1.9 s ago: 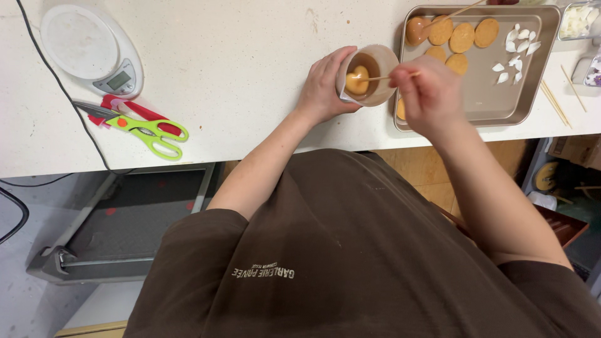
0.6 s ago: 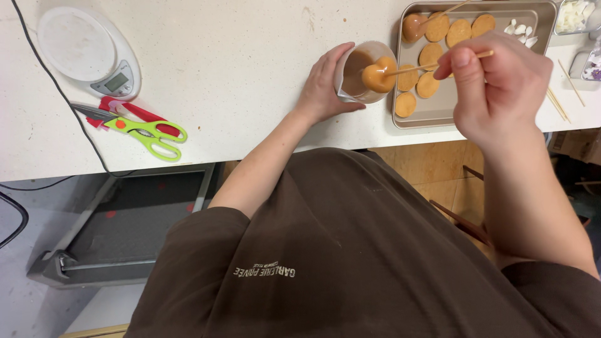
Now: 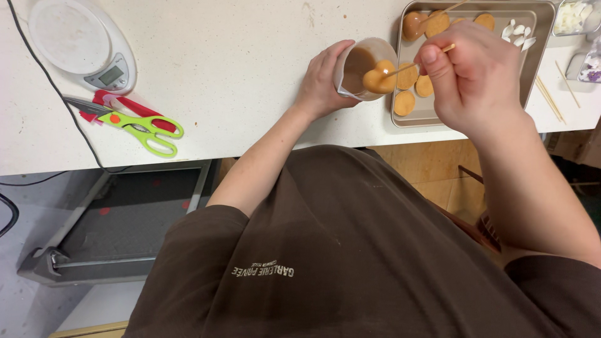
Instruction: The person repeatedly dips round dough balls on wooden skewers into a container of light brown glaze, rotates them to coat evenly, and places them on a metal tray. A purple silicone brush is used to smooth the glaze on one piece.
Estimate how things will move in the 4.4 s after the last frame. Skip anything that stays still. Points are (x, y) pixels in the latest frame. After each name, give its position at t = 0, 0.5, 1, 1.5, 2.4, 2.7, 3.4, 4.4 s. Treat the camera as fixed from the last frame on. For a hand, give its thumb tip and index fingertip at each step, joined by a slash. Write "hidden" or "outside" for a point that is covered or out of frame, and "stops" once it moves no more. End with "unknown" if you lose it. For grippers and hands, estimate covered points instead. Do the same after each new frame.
glazed heart-shaped piece on a wooden skewer: (380, 78) (382, 82) (404, 95) (389, 71) (394, 71) (400, 70) (424, 71) (383, 58)
left hand: (362, 98)/(351, 43) (361, 98)/(351, 44) (359, 99)/(351, 44) (359, 99)/(351, 43) (359, 100)/(351, 45) (359, 99)/(350, 44) (358, 101)/(350, 47) (355, 103)/(335, 49)
right hand: (433, 46)/(432, 66) (416, 55)/(429, 66) (433, 71)/(450, 82) (472, 39)/(463, 59) (415, 57)/(430, 64) (428, 47)/(436, 59) (542, 52)/(525, 67) (468, 24)/(456, 40)

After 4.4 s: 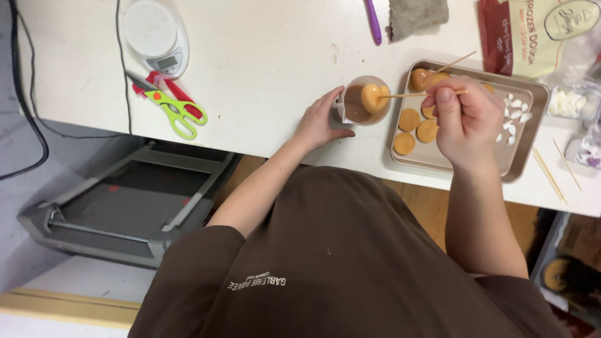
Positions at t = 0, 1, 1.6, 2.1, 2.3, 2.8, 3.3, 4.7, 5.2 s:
clear plastic measuring cup of glaze: (362, 101) (375, 109) stops
glazed heart-shaped piece on a wooden skewer: (375, 98) (376, 111) (382, 113) (378, 111) (375, 112) (372, 113) (381, 113) (385, 123) (384, 126)
left hand: (351, 136)/(342, 87) (353, 132)/(349, 98) (352, 131)/(350, 98) (351, 131)/(348, 98) (351, 131)/(348, 98) (350, 131)/(347, 98) (349, 130)/(347, 99) (373, 137)/(361, 87) (374, 135)/(362, 87)
right hand: (443, 85)/(434, 96) (426, 100)/(423, 102) (413, 103)/(419, 101) (411, 105)/(417, 104) (407, 107)/(411, 105) (376, 115)/(376, 110) (431, 103)/(436, 111) (432, 83)/(429, 98) (418, 85)/(423, 97)

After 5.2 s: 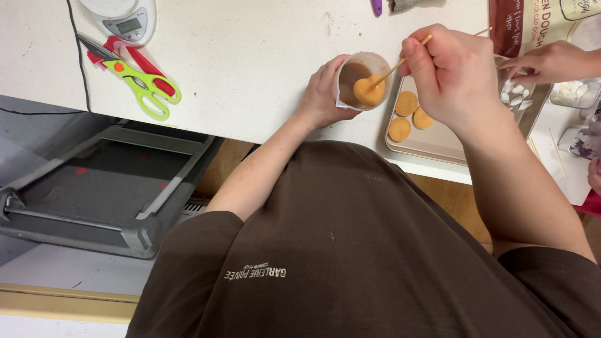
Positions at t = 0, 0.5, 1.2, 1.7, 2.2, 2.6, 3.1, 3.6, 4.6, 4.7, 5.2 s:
clear plastic measuring cup of glaze: (362, 82) (361, 81) (363, 81) (363, 80) (360, 81) (364, 78) (365, 82) (367, 81) (378, 79) stops
glazed heart-shaped piece on a wooden skewer: (369, 90) (368, 91) (374, 99) (387, 113) (393, 72) (391, 67) (401, 59) (390, 62) (400, 70) (391, 69) (398, 64)
left hand: (359, 111)/(347, 56) (359, 111)/(347, 56) (359, 110)/(347, 56) (358, 109)/(346, 55) (357, 110)/(344, 56) (356, 109)/(342, 52) (353, 110)/(350, 57) (341, 110)/(351, 62) (336, 104)/(340, 68) stops
right hand: (408, 41)/(413, 57) (401, 44)/(406, 55) (398, 55)/(406, 69) (410, 71)/(424, 84) (514, 4)/(487, 36) (498, 8)/(473, 34) (530, 3)/(501, 34) (520, 37)/(490, 61) (471, 73)/(454, 87) (458, 72)/(446, 82) (461, 70)/(447, 84)

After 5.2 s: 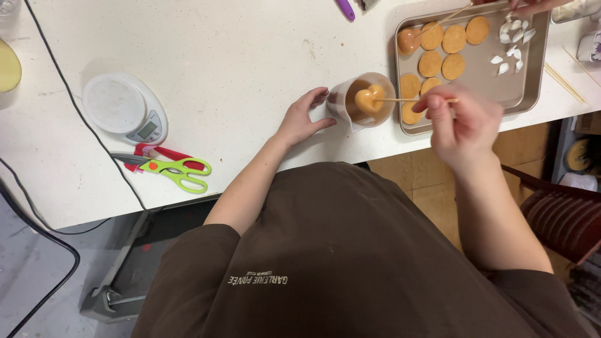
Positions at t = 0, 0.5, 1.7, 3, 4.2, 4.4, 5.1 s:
glazed heart-shaped piece on a wooden skewer: (370, 100) (379, 100) (362, 100) (377, 95) (361, 99) (363, 102) (378, 89)
right hand: (430, 89)/(423, 101) (455, 48)/(441, 65) (401, 90)/(405, 100) (412, 91)/(412, 92) (376, 98)/(379, 97) (371, 103)/(373, 102) (449, 70)/(440, 85)

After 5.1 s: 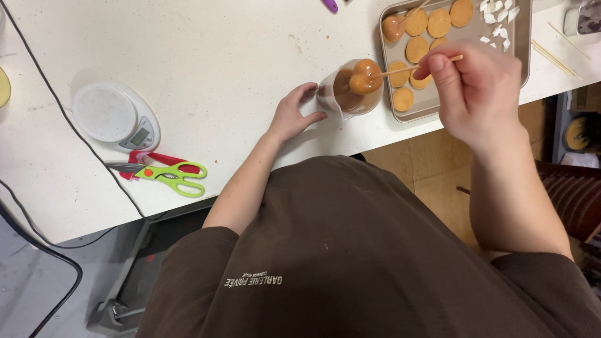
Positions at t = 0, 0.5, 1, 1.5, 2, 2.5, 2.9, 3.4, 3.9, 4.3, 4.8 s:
glazed heart-shaped piece on a wooden skewer: (365, 78) (363, 82) (354, 83) (357, 82) (370, 87) (366, 80) (365, 72) (367, 69) (355, 91) (357, 95) (357, 83)
left hand: (327, 118)/(315, 85) (326, 117)/(315, 85) (326, 118)/(316, 86) (324, 119)/(314, 87) (318, 126)/(311, 93) (334, 42)/(345, 25) (372, 35)/(386, 30) (312, 54)/(321, 38) (332, 129)/(323, 79) (329, 123)/(321, 79) (328, 118)/(319, 76)
right hand: (435, 53)/(428, 69) (424, 57)/(420, 71) (407, 58)/(403, 68) (409, 72)/(406, 83) (417, 102)/(414, 103) (409, 102)/(407, 104) (402, 98)/(402, 100) (411, 86)/(409, 91) (366, 95)/(369, 92) (371, 98)/(376, 97) (402, 80)/(405, 83)

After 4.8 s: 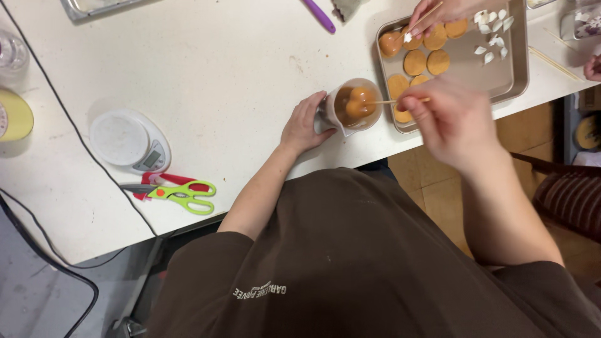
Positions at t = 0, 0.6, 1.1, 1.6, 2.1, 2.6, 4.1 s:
glazed heart-shaped piece on a wooden skewer: (361, 103) (366, 104) (370, 112) (365, 118) (365, 121) (366, 123) (401, 122)
left hand: (334, 132)/(323, 92) (340, 137)/(325, 91) (364, 133)/(342, 82) (358, 136)/(341, 78) stops
right hand: (404, 99)/(407, 102) (422, 73)/(415, 88) (412, 81)/(415, 93) (390, 86)/(398, 96) (389, 84)/(396, 94) (386, 85)/(396, 98) (458, 81)/(459, 99)

